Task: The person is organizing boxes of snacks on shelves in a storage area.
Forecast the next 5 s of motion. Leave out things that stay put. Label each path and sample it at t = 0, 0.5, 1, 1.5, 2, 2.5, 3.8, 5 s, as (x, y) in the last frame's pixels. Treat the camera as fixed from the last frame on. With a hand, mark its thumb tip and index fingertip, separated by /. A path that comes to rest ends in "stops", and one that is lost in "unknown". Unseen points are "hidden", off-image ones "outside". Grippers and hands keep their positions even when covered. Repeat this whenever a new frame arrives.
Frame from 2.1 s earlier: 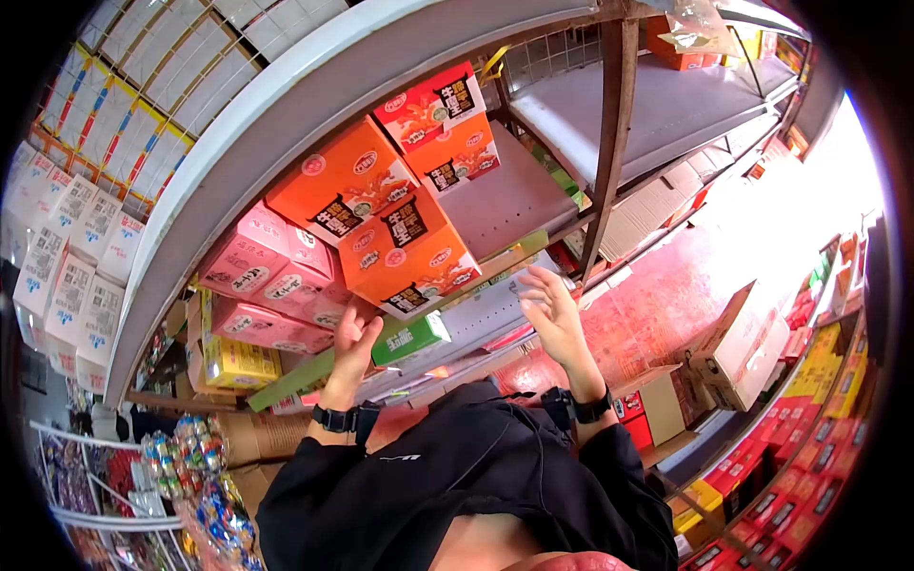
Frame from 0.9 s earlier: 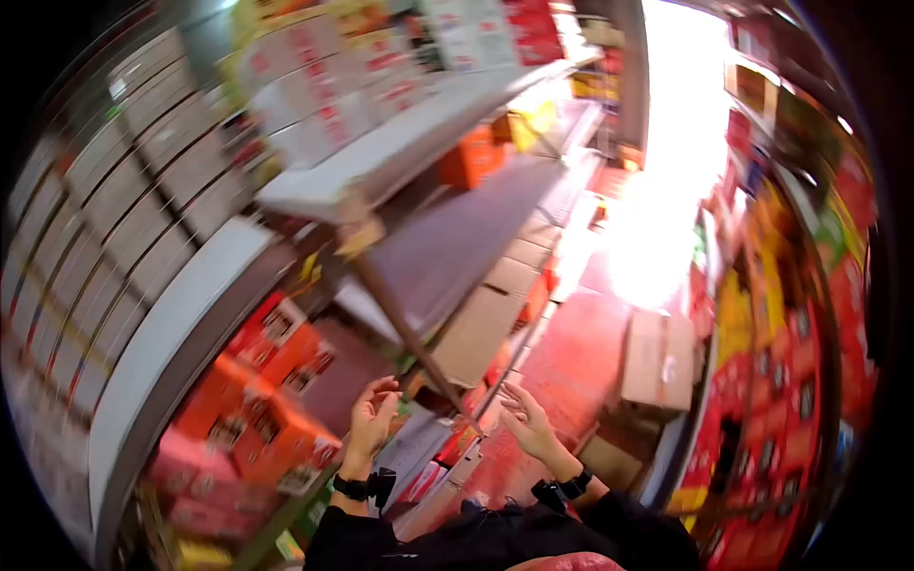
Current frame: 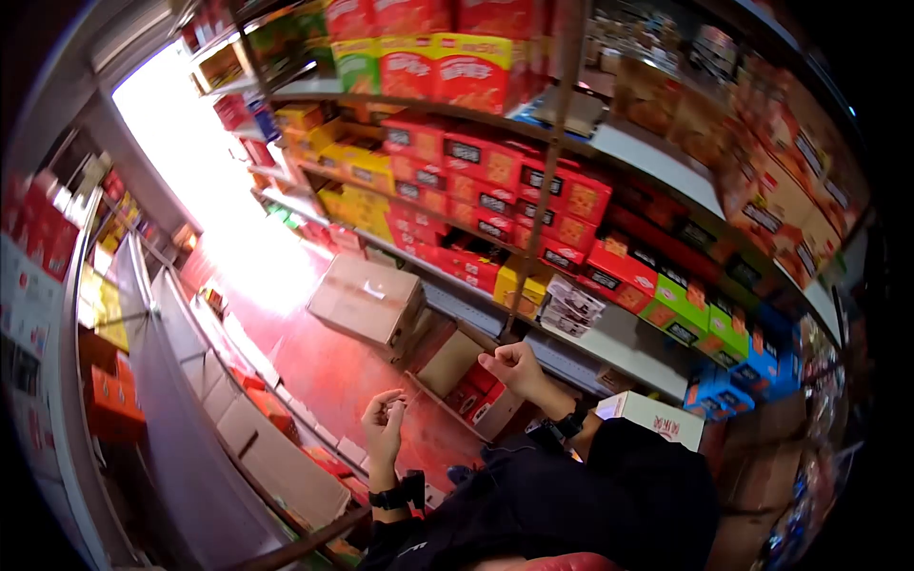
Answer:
green and yellow snack box: hidden hidden hidden (839, 265) (839, 265) (839, 265) (822, 256) (843, 292)
left hand: (400, 402)/(398, 391) (476, 343)/(477, 334) (518, 299)/(522, 294) (660, 242)/(666, 234) (782, 136)/(766, 117) (769, 200)/(768, 170) (744, 179)/(737, 164) (855, 286)/(858, 271)
right hand: (480, 357)/(514, 373) (560, 330)/(582, 352) (596, 337)/(614, 362) (758, 338)/(762, 347) (808, 273)/(815, 250) (773, 254)/(782, 235) (828, 268)/(833, 262) (828, 313)/(819, 314)

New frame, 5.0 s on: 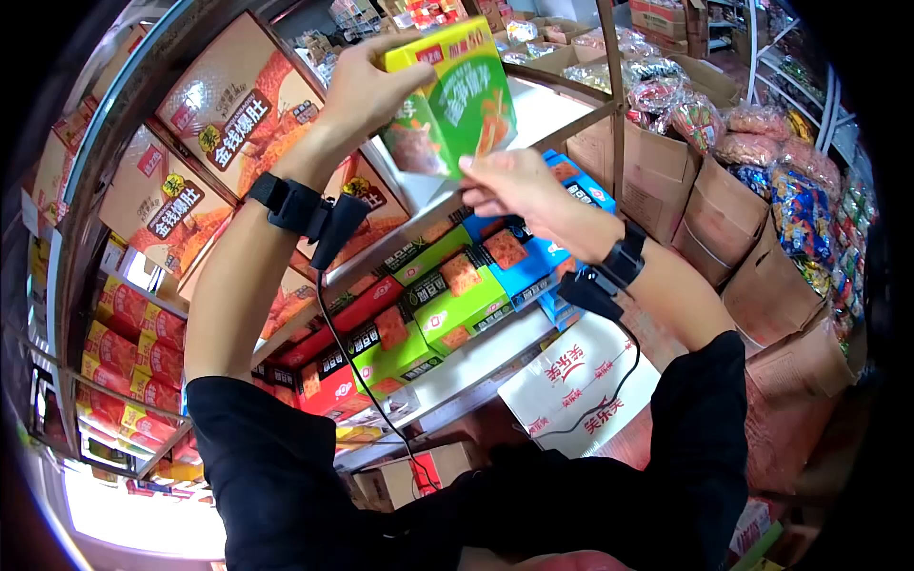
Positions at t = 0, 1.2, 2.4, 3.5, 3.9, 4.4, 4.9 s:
green and yellow snack box: (450, 100) (424, 145) stops
white printed snack box: (366, 412) (366, 412) (366, 412) (368, 404) (385, 403) (388, 387) (388, 387)
left hand: (429, 72)/(423, 45) (421, 159)/(429, 107) (320, 478)/(316, 470) (348, 466)/(334, 458) (358, 417)/(342, 414) (389, 494)/(376, 486) outside
right hand: (463, 161)/(465, 178) (473, 137)/(476, 103) (510, 288)/(520, 276) (371, 427)/(372, 398) (375, 407)/(373, 387) (424, 451)/(419, 432) (425, 507)/(422, 499)

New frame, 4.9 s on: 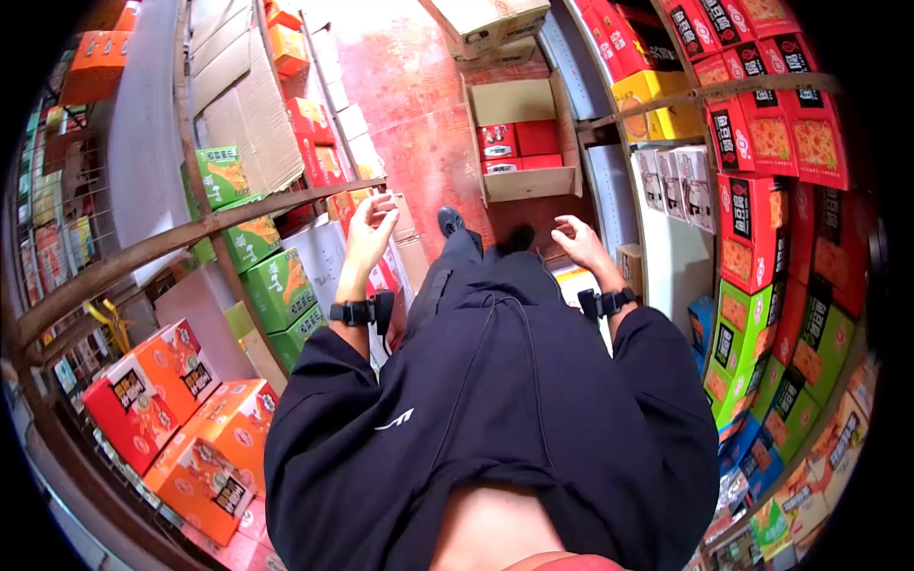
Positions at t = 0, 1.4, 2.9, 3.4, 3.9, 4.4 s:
red cartoon snack box: (497, 140) (497, 140) (497, 155) (608, 149) (731, 355) (703, 425)
left hand: (396, 212)/(389, 196) (437, 177)/(432, 183) (460, 179)/(452, 173) (540, 170)/(560, 130) (686, 322)/(743, 277) (685, 423)/(739, 399)
right hand: (552, 233)/(556, 220) (521, 208)/(519, 212) (517, 173)/(514, 159) (601, 212)/(636, 182) (678, 375)/(733, 353) (658, 412)/(673, 393)

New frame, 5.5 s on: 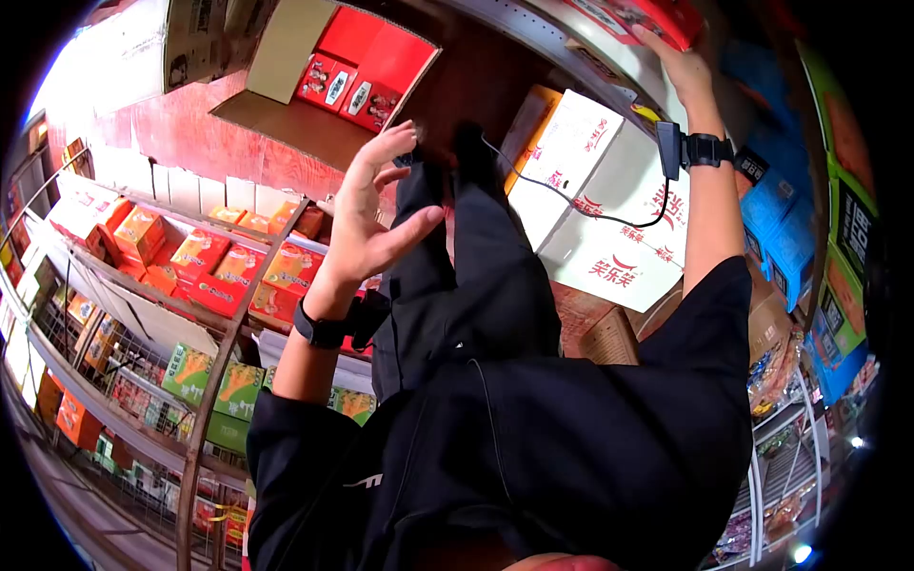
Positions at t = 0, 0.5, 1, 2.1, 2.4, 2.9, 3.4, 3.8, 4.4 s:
red cartoon snack box: (643, 20) (599, 2) (613, 140) outside stops
red cartoon snack box: hidden hidden hidden (386, 60) (386, 60) (384, 69) (351, 67) (315, 91) (271, 146)
left hand: (438, 210)/(408, 131) (498, 181)/(481, 106) (584, 180)/(578, 116) (359, 196)/(330, 150) (327, 147)/(325, 139) (349, 66)/(373, 69) (341, 82)/(364, 77) (297, 108)/(324, 105) (288, 188)/(254, 150)
right hand: (640, 31)/(660, 13) outside (624, 199)/(640, 150) (596, 81)/(610, 66) (359, 109)/(374, 96) (373, 44)/(401, 26) (327, 38)/(357, 35) (321, 66)/(330, 62) (303, 142)/(234, 101)

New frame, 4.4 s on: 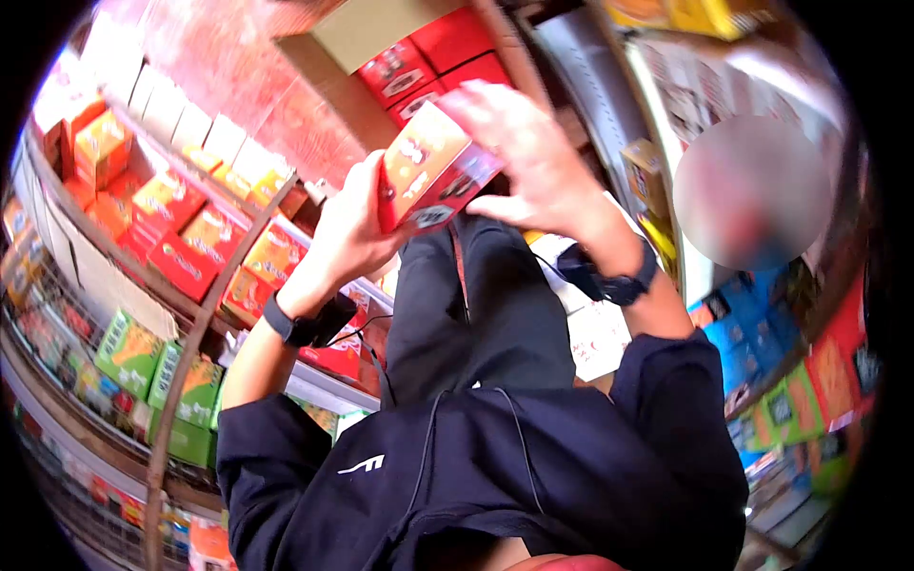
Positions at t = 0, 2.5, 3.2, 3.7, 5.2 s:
left hand: (412, 222)/(385, 151) (715, 248)/(763, 240) (394, 122)/(388, 123) (383, 152)/(355, 155) (410, 155)/(386, 139)
right hand: (479, 195)/(451, 99) (749, 274)/(746, 252) (441, 112)/(438, 116) (406, 76)/(421, 70) (404, 61)/(432, 45)

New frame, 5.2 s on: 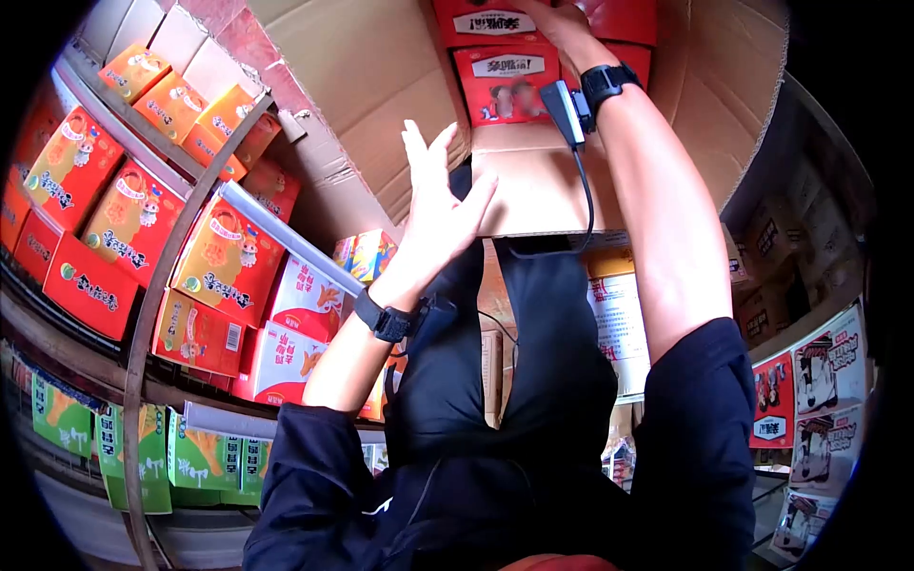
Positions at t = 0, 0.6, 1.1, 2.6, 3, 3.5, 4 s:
red cartoon snack box: (488, 20) (491, 15) (485, 17) (720, 523) outside (697, 492) hidden
left hand: (491, 181)/(453, 125) (486, 178)/(455, 126) (477, 163)/(459, 121) (654, 557)/(693, 478) outside (699, 480)/(740, 488) (725, 456)/(763, 458)
right hand: outside (510, 2)/(553, 5) outside/(494, 4) (672, 539)/(708, 501) outside (683, 482)/(700, 482) (735, 427)/(744, 427)

